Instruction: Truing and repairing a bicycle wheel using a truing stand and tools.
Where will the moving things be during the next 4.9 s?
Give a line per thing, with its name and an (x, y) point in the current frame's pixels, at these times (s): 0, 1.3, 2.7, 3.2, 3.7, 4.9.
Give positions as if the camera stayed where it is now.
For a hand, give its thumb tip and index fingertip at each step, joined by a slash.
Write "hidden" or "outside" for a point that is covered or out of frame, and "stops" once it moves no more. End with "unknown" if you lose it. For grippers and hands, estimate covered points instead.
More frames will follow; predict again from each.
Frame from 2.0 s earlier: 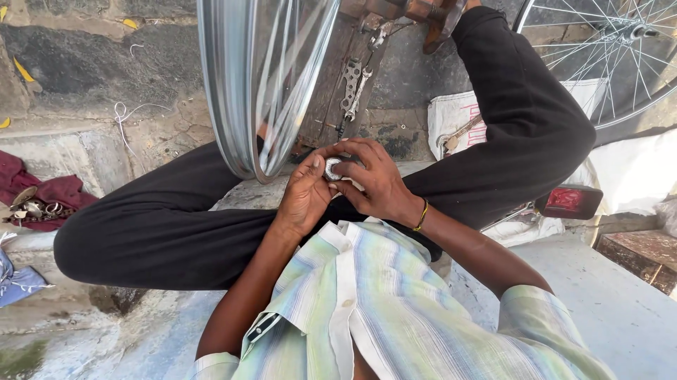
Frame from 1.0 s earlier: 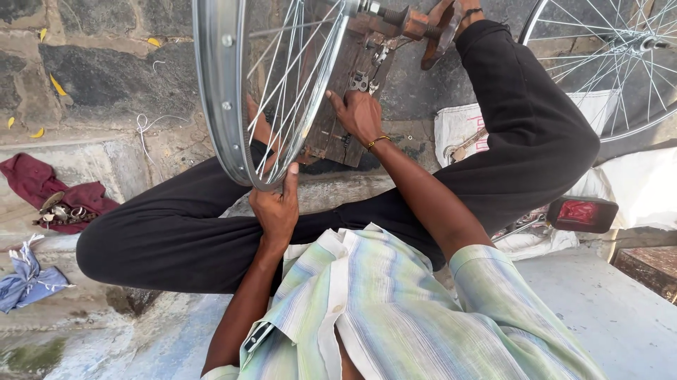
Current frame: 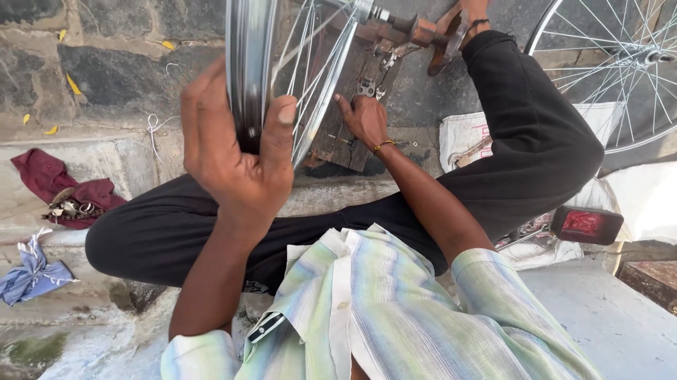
silver spoked bicycle wheel: (286, 58) (274, 63) (284, 64) (310, 18) outside outside
left hand: (297, 113)/(238, 67) (300, 177)/(277, 160) (277, 180)/(266, 171) (281, 148)/(255, 108) (292, 127)/(256, 103) (291, 110)/(260, 67)
right hand: (334, 95)/(354, 119) (330, 95)/(349, 118) (334, 103)/(353, 119) (288, 141)/(286, 104) (287, 122)/(249, 62) (300, 81)/(258, 26)

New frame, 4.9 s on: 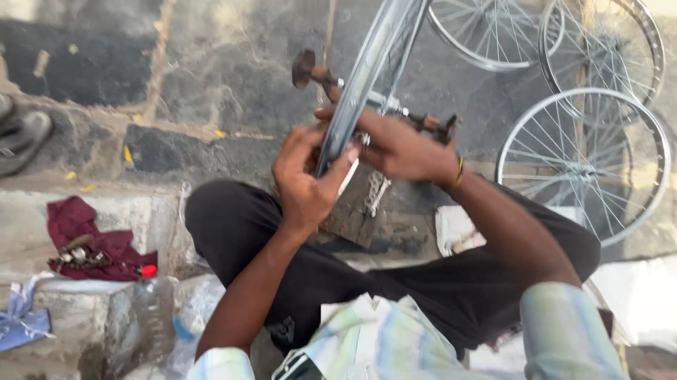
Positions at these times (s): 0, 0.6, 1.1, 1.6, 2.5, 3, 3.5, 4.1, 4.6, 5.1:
silver spoked bicycle wheel: (370, 90) (370, 96) (372, 101) (371, 104) (367, 107) (363, 103) (362, 98) (366, 108) (372, 108) (362, 101)
small round metal spoke wrench: hidden hidden hidden hidden (344, 147) (349, 138) (355, 129) hidden hidden hidden
left hand: (351, 156)/(337, 131) (353, 164)/(334, 126) (352, 169)/(326, 137) (344, 176)/(324, 141) (339, 181)/(311, 144) (334, 182)/(309, 148) (344, 185)/(303, 149) (342, 184)/(324, 155) (349, 181)/(335, 149) (341, 181)/(329, 154)
right hand: (353, 146)/(337, 112) (350, 158)/(353, 139) (355, 144)/(369, 117) (333, 164)/(327, 137) (342, 152)/(349, 133) (318, 166)/(326, 153) (347, 169)/(361, 147) (331, 176)/(319, 143) (347, 163)/(346, 141) (344, 170)/(347, 152)

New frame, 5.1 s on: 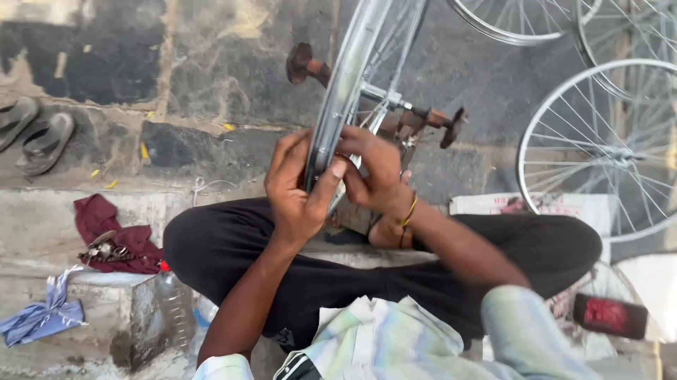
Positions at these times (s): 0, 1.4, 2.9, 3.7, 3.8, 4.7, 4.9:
silver spoked bicycle wheel: (362, 90) (344, 117) (342, 116) (353, 100) (349, 103) (372, 103) (368, 97)
small round metal spoke wrench: hidden (366, 175) (322, 192) hidden hidden (334, 135) (322, 133)
left hand: (340, 173)/(328, 145) (281, 197)/(287, 194) (322, 217)/(293, 189) (321, 176)/(310, 151) (321, 176)/(307, 157) (326, 164)/(300, 125) (321, 171)/(297, 139)
right hand: (345, 162)/(348, 143) (367, 186)/(368, 178) (329, 205)/(323, 186) (324, 162)/(323, 143) (326, 164)/(323, 142) (342, 140)/(342, 120) (326, 141)/(332, 120)

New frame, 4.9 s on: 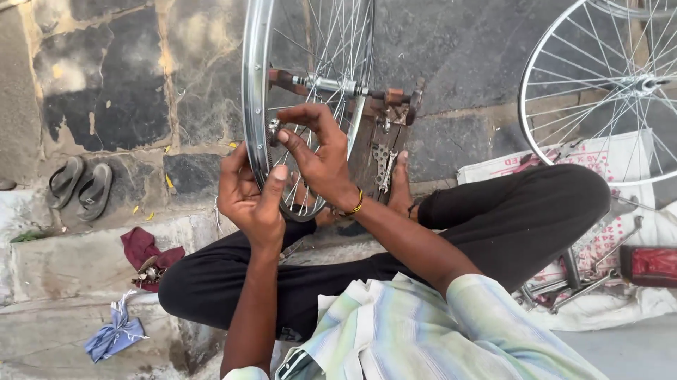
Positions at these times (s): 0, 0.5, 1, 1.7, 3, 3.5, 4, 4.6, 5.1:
silver spoked bicycle wheel: (309, 84) (306, 89) (298, 89) (292, 85) (300, 88) (297, 81) (294, 106) (327, 113) (323, 114)
small round metal spoke wrench: (275, 131) (287, 148) (291, 151) (297, 156) (293, 143) hidden hidden hidden hidden
left hand: (280, 169)/(251, 143) (285, 172)/(261, 154) (289, 178)/(278, 152) (283, 183)/(258, 158) (274, 158)/(255, 126) (282, 155)/(264, 141) (284, 141)/(231, 97) (263, 204)/(278, 200) (326, 219)/(313, 206)
right hand: (281, 138)/(281, 116) (284, 158)/(274, 138) (306, 157)/(283, 126) (301, 162)/(294, 144) (278, 139)/(277, 116) (289, 144)/(268, 121) (289, 145)/(289, 118) (361, 167)/(376, 172) (354, 158)/(376, 174)

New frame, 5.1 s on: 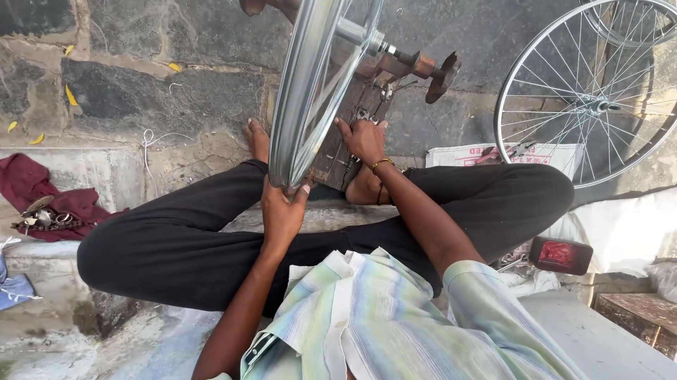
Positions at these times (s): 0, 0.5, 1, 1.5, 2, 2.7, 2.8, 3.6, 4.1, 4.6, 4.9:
silver spoked bicycle wheel: (323, 63) (324, 62) (320, 57) (343, 48) (359, 38) (346, 41) (349, 37) (353, 40) (355, 40) (351, 63) (345, 49)
small round metal spoke wrench: hidden hidden (324, 150) hidden hidden hidden hidden hidden hidden hidden (399, 84)
left hand: (307, 186)/(292, 169) (311, 180)/(303, 176) (287, 198)/(256, 167) (310, 152)/(282, 121) (321, 139)/(307, 101) (309, 138)/(278, 102) (309, 141)/(283, 107) (318, 130)/(288, 89) (319, 137)/(296, 113) (329, 125)/(298, 77) (282, 137)/(281, 103)
right hand: (337, 120)/(355, 142) (336, 121)/(354, 144) (330, 160)/(331, 148) (307, 138)/(281, 93) (307, 125)/(319, 101) (310, 126)/(285, 74) (305, 130)/(277, 79) (303, 112)/(310, 87) (318, 120)/(296, 82) (325, 114)/(331, 87) (389, 109)/(394, 93)

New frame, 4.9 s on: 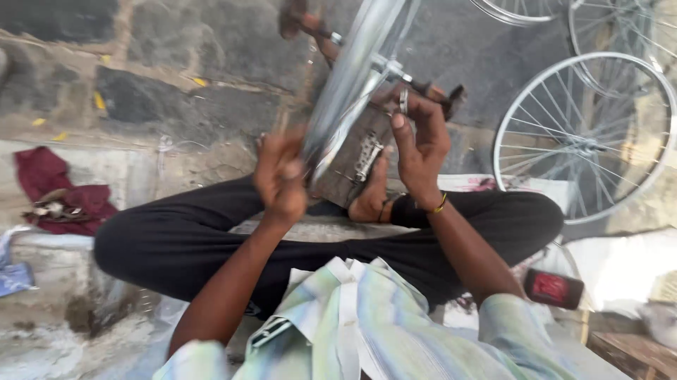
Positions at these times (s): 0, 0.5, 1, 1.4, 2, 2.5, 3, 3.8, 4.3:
silver spoked bicycle wheel: (358, 69) (347, 70) (353, 79) (357, 83) (354, 89) (332, 95) stops
small round metal spoke wrench: (403, 102) (365, 169) (356, 164) (343, 168) (353, 154) (349, 147) stops
left hand: (297, 140)/(297, 111) (299, 105)/(298, 118) (314, 139)/(308, 142) (320, 141)/(313, 149) (310, 111)/(311, 114) (305, 195)/(300, 171) (320, 188)/(310, 181) (310, 168)/(289, 154) (317, 173)/(293, 154)
right hand: (393, 123)/(398, 110) (365, 172)/(372, 166) (354, 178)/(357, 169) (340, 177)/(345, 171) (344, 161)/(353, 156) (345, 155)/(351, 149) stops

